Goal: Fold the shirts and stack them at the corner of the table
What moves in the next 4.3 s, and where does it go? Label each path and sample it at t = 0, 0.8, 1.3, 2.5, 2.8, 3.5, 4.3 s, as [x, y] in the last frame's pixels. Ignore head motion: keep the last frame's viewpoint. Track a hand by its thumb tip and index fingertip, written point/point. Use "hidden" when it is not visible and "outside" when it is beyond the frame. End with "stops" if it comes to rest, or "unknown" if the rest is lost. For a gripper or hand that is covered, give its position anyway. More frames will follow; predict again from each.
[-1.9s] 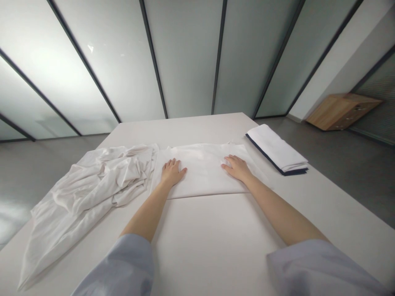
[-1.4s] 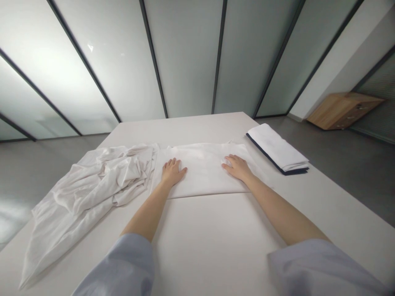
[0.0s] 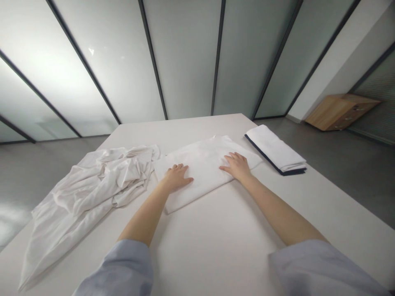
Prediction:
folded white shirt: [206, 169] [203, 171] [203, 172] [207, 178] [206, 183] [205, 182] [202, 155]
left hand: [192, 178]/[188, 168] [191, 172]/[184, 162] [194, 175]/[186, 173] [184, 164]/[176, 156] [184, 165]/[179, 153] [183, 168]/[183, 159] [173, 141]/[174, 137]
right hand: [221, 167]/[223, 159] [222, 164]/[224, 164] [225, 163]/[228, 164] [224, 162]/[226, 154] [224, 166]/[220, 159] [227, 168]/[221, 158] [231, 136]/[228, 133]

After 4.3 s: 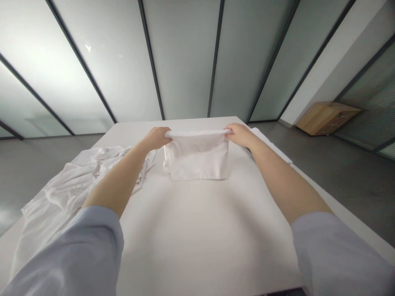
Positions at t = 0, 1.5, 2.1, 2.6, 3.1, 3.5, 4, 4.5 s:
folded white shirt: [197, 154] [192, 158] [194, 159] [192, 159] [193, 160] [194, 160] [195, 164] [194, 166]
left hand: [170, 140]/[171, 136] [165, 163]/[164, 168] [176, 177]/[172, 158] [170, 172]/[172, 162] [168, 173]/[171, 166] [169, 167]/[169, 168] [169, 163]/[166, 169] [171, 166]/[172, 160]
right hand: [226, 136]/[222, 134] [219, 173]/[213, 167] [220, 166]/[218, 163] [218, 174]/[213, 163] [216, 174]/[213, 168] [216, 166]/[215, 165] [217, 163]/[220, 167] [217, 168]/[212, 159]

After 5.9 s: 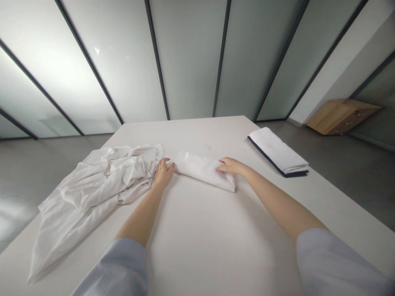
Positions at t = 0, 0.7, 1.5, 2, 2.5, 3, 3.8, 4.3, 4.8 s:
folded white shirt: [204, 170] [202, 171] [262, 153] [285, 144] [281, 148] [286, 149] stops
left hand: [172, 164]/[170, 160] [172, 163]/[171, 161] [172, 164]/[171, 161] [172, 163]/[171, 162] [172, 164]/[171, 162] [175, 166]/[174, 164] [176, 169]/[177, 167] stops
right hand: [218, 170]/[217, 166] [213, 173]/[213, 169] [269, 156]/[272, 152] [296, 140]/[299, 143] [288, 145]/[299, 140] [227, 162]/[225, 156] [221, 170]/[218, 167] stops

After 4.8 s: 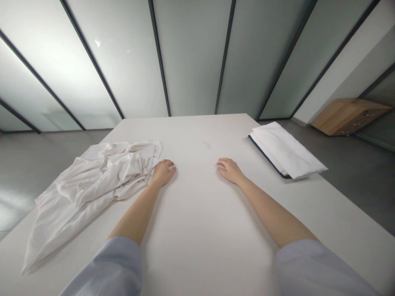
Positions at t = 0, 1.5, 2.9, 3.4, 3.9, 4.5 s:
white button-up shirt: [123, 167] hidden [200, 163] [207, 172] [201, 172] [204, 172]
right hand: [218, 169]/[216, 166] [221, 164]/[219, 161] [202, 183]/[203, 179] [225, 164]/[223, 160] [218, 169]/[220, 170] [229, 165]/[230, 158]

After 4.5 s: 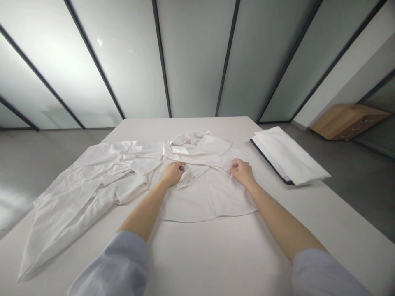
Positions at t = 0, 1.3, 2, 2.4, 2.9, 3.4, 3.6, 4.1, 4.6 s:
white button-up shirt: [205, 175] [199, 175] [201, 175] [201, 174] [201, 175] [209, 175] [209, 175] [208, 180] [204, 183]
left hand: [186, 172]/[186, 165] [145, 158]/[140, 153] [158, 149]/[159, 144] [179, 162]/[180, 163] [187, 160]/[186, 165] [186, 167]/[184, 161] [191, 171]/[184, 161] [194, 178]/[187, 165] [185, 174]/[177, 165]
right hand: [230, 168]/[231, 161] [220, 175]/[217, 167] [220, 175]/[217, 168] [220, 175]/[217, 168] [207, 175]/[203, 163] unknown

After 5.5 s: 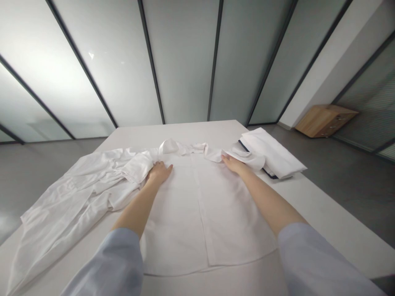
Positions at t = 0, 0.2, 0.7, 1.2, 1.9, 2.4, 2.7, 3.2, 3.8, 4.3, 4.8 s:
left hand: [171, 166]/[162, 165] [174, 171]/[169, 166] [181, 157]/[176, 144] [179, 146]/[177, 138] [191, 148]/[189, 139] [188, 170]/[185, 162] [185, 174]/[179, 166] [181, 168]/[174, 161] [174, 169]/[172, 163] [176, 166]/[168, 159] [186, 173]/[181, 164]
right hand: [221, 157]/[224, 155] [220, 167]/[223, 166] [204, 157]/[206, 154] [210, 142]/[209, 137] [203, 165]/[201, 164] [202, 164]/[201, 164] [200, 166]/[199, 163] [204, 167]/[208, 160] [208, 166]/[212, 158] stops

